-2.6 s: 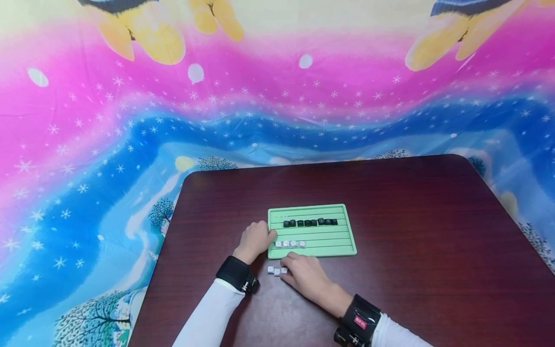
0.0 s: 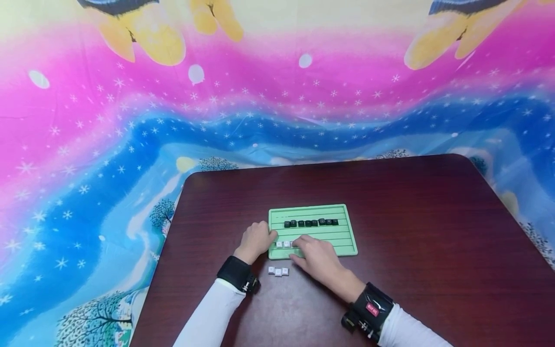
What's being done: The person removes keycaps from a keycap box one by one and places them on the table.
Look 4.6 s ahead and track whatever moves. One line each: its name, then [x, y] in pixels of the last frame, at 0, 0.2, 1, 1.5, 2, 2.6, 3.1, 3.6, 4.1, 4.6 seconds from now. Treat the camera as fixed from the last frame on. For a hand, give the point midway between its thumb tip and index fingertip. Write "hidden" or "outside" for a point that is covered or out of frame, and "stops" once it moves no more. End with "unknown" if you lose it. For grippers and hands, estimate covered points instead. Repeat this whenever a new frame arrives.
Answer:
right hand: [294, 252] [295, 250] [301, 246] [303, 245] [304, 245] [304, 245] [304, 245] [303, 245] [302, 246] [300, 249]

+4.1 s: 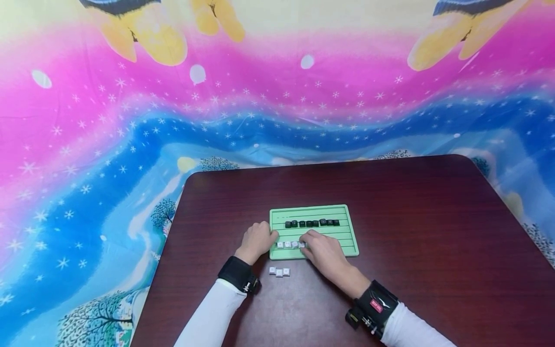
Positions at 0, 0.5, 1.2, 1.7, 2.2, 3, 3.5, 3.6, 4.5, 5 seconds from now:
white keycap: [302, 245] [300, 248] [298, 255] [296, 262] [295, 267] [294, 273] stops
right hand: [303, 247] [301, 250] [298, 257] [297, 265] [296, 269] [295, 275] [295, 274] [295, 274] [296, 264] [298, 257]

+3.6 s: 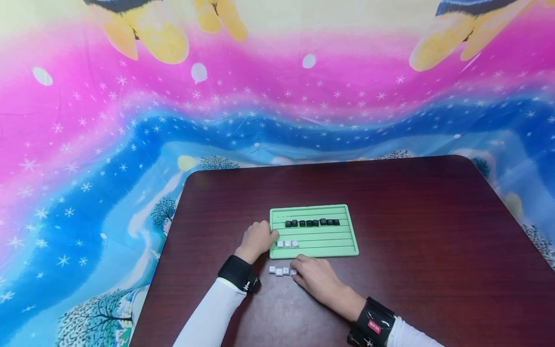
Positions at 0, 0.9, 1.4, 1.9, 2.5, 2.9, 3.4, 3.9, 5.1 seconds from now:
right hand: [295, 273] [297, 263] [298, 257] [298, 252] [299, 250] [298, 248] stops

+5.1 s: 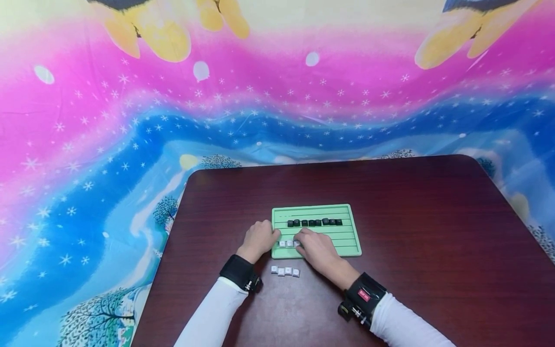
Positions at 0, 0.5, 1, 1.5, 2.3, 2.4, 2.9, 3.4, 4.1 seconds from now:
white keycap: [297, 244] [297, 243] [298, 243] [299, 244] [302, 248] [302, 249] [303, 251] [303, 254] [305, 261]
right hand: [298, 244] [299, 244] [300, 244] [301, 246] [302, 250] [302, 250] [303, 253] [304, 257] [305, 263]

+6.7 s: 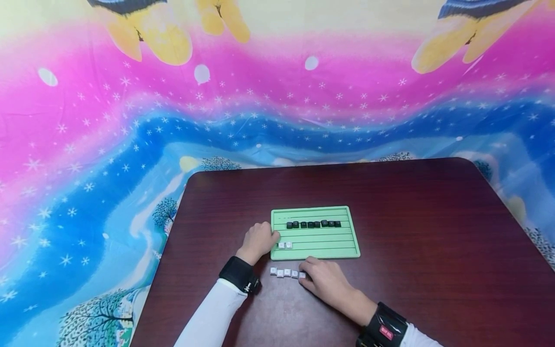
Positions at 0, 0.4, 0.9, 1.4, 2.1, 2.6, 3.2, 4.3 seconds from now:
right hand: [302, 276] [302, 274] [302, 267] [300, 263] [298, 260] [297, 256] [294, 251] [290, 245]

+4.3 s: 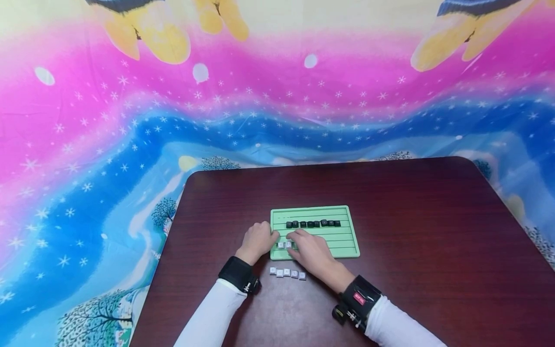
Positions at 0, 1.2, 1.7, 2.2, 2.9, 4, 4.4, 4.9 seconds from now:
white keycap: [288, 245] [289, 245] [291, 245] [297, 245] [300, 247] [308, 252] [310, 254] [312, 256]
right hand: [290, 245] [290, 245] [292, 246] [297, 247] [301, 249] [309, 254] [310, 256] [313, 258]

